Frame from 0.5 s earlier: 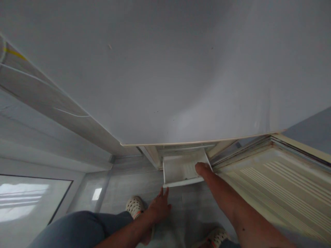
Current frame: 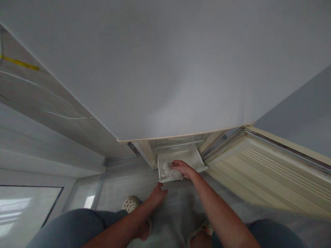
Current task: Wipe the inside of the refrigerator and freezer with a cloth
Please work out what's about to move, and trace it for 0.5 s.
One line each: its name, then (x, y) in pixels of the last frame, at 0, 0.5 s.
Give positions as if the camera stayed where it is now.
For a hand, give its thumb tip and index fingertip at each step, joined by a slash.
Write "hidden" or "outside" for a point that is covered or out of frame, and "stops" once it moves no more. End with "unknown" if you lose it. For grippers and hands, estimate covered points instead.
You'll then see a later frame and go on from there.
white cloth: (198, 168) (205, 173)
left hand: (168, 191)/(165, 185) (160, 170)/(158, 170)

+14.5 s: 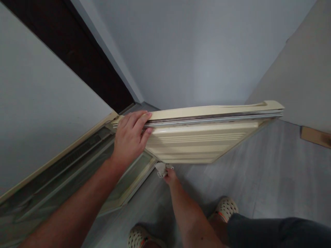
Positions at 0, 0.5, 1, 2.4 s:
white cloth: hidden hidden (265, 139) outside
cream freezer door: (194, 138) (194, 136) (192, 155) outside
left hand: (151, 128)/(152, 115) (151, 129)/(151, 114) (150, 131)/(151, 117) outside

